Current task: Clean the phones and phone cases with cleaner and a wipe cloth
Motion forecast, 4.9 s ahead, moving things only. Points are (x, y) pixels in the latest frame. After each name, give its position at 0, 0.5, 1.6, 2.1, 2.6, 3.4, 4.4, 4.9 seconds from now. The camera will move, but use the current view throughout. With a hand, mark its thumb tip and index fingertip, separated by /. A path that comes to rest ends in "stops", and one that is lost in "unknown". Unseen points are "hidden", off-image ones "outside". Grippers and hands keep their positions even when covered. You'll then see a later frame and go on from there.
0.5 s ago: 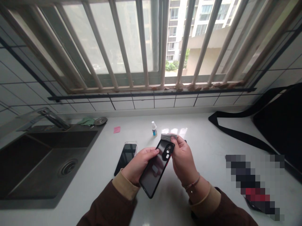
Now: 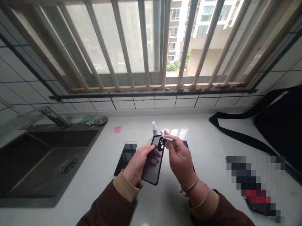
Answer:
black-rimmed translucent phone case: (153, 160) (153, 159) (135, 147) (128, 147) (138, 154) (155, 165) (153, 165) (139, 145)
gray wipe cloth: (167, 138) (164, 140) (156, 152) (154, 153) (157, 149) (166, 144) (160, 142) (147, 154)
left hand: (156, 146)/(159, 148) (155, 145)/(155, 145) (121, 143)/(132, 136) (112, 145)/(124, 137) unknown
right hand: (169, 141)/(165, 137) (165, 143)/(161, 138) (155, 149)/(152, 148) (153, 151)/(150, 150) (160, 146)/(156, 145) (166, 140)/(161, 139) (165, 147)/(156, 143) (157, 157)/(146, 158)

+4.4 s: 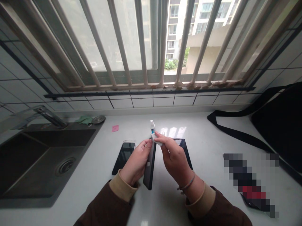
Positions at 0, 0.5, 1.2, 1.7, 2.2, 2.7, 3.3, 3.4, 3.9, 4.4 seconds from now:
black-rimmed translucent phone case: (150, 163) (137, 144) (128, 144) (136, 147) (151, 164) (150, 167) (152, 168) (151, 164) (137, 152) (134, 151)
gray wipe cloth: (157, 141) (144, 152) (152, 155) (165, 140) (156, 142) (156, 142) (151, 143) (149, 145) (135, 167) (145, 176)
left hand: (152, 140)/(156, 144) (129, 133)/(134, 133) (123, 137)/(124, 130) (121, 134)/(139, 132) (151, 141)/(157, 136) (155, 142)/(163, 144) (149, 140)/(159, 139) (145, 140)/(155, 138) (128, 137)/(134, 132) (123, 135)/(133, 132)
right hand: (163, 145)/(154, 141) (154, 156)/(143, 157) (150, 149)/(145, 151) (167, 139)/(163, 136) (158, 147)/(153, 135) (159, 147)/(154, 135) (157, 149)/(148, 140) (154, 152)/(144, 144) (143, 169)/(133, 171) (149, 162)/(141, 164)

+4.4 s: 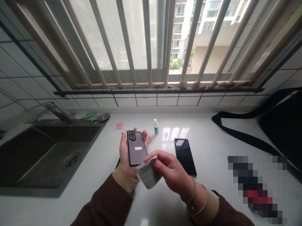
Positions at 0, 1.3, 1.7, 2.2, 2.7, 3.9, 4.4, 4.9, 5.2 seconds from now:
black-rimmed translucent phone case: (137, 148) (141, 150) (151, 157) (145, 148) (145, 149) (155, 158) (153, 156) stops
gray wipe cloth: (149, 173) (146, 173) (173, 137) (148, 157) (154, 151) (159, 151) (179, 138) stops
left hand: (127, 132)/(137, 129) (135, 131)/(143, 128) (148, 135)/(160, 135) (137, 131)/(148, 129) (136, 131)/(142, 126) (156, 149)/(156, 144) (184, 179)/(180, 158) (185, 176)/(183, 162) (187, 174)/(176, 143)
right hand: (152, 160)/(144, 161) (153, 174)/(141, 171) (175, 140)/(170, 133) (153, 162)/(144, 160) (157, 152)/(150, 151) (164, 149)/(159, 152) (183, 137)/(181, 138) (184, 136)/(181, 136) (182, 134)/(179, 135)

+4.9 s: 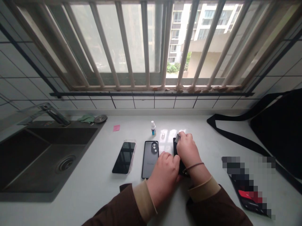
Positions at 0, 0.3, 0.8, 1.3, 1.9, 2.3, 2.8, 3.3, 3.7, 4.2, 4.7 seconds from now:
gray wipe cloth: (177, 139) (176, 138) (175, 139) (162, 135) (149, 148) (147, 161) (186, 144) (160, 145) (148, 164) (179, 141) (160, 150)
silver-backed smartphone: (180, 160) (178, 158) (173, 162) (162, 159) (149, 149) (147, 147) (153, 152) (155, 154) (148, 148) (153, 151) (153, 153)
left hand: (182, 177)/(180, 163) (183, 175)/(173, 145) (170, 153)/(175, 154) (158, 146)/(170, 149) (146, 141)/(156, 140) (142, 141)/(155, 143) (149, 141)/(164, 145) (152, 143)/(162, 142) (145, 141)/(156, 143) (152, 143)/(161, 143) (152, 144)/(160, 143)
right hand: (181, 138)/(178, 137) (179, 135)/(176, 136) (177, 133)/(173, 135) (165, 141)/(159, 133) (156, 154)/(145, 145) (154, 171)/(141, 161) (189, 138)/(183, 137) (167, 152)/(156, 144) (156, 173)/(142, 168) (183, 137)/(177, 135) (167, 154)/(157, 149)

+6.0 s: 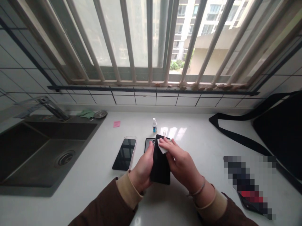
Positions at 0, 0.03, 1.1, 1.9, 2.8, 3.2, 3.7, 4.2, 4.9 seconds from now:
gray wipe cloth: (163, 146) (160, 149) (177, 140) (179, 146) (160, 153) (159, 160) (166, 152) (158, 164) (164, 149)
silver-backed smartphone: (161, 159) (160, 159) (165, 169) (157, 162) (151, 150) (140, 148) (141, 145) (133, 142) (152, 173)
left hand: (154, 142)/(169, 141) (153, 141)/(168, 141) (165, 149)/(179, 166) (155, 142)/(170, 151) (143, 137)/(157, 137) (128, 133)/(140, 133) (139, 134)/(137, 134) (132, 131)/(130, 133) (156, 141)/(170, 165)
right hand: (169, 153)/(158, 145) (167, 155)/(155, 147) (181, 138)/(174, 136) (182, 141)/(175, 143) (165, 153)/(156, 149) (162, 155)/(154, 155) (167, 145)/(160, 144) (161, 159)/(153, 159) (166, 150)/(159, 146)

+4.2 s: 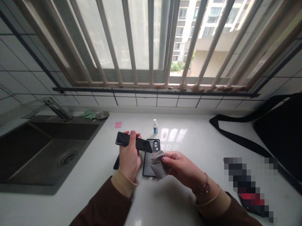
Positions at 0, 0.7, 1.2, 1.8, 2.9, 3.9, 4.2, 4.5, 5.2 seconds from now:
gray wipe cloth: (159, 164) (164, 149) (165, 150) (167, 148) (154, 177) (157, 160) (182, 140) (162, 145) (147, 185)
silver-backed smartphone: (134, 143) (153, 173) (152, 170) (152, 169) (156, 150) (140, 149) (154, 161) (156, 171) (151, 155)
left hand: (133, 131)/(131, 134) (157, 142)/(170, 165) (151, 137)/(169, 160) (164, 146)/(166, 162) (156, 142)/(161, 151) (125, 138)/(139, 136) (150, 139)/(165, 149) (158, 145)/(173, 161) (143, 138)/(158, 145)
right hand: (161, 159)/(153, 159) (166, 151)/(160, 147) (168, 151)/(161, 145) (169, 149)/(162, 142) (159, 185)/(146, 183) (161, 162)/(153, 159) (184, 138)/(180, 134) (168, 152)/(159, 144) (155, 182)/(145, 193)

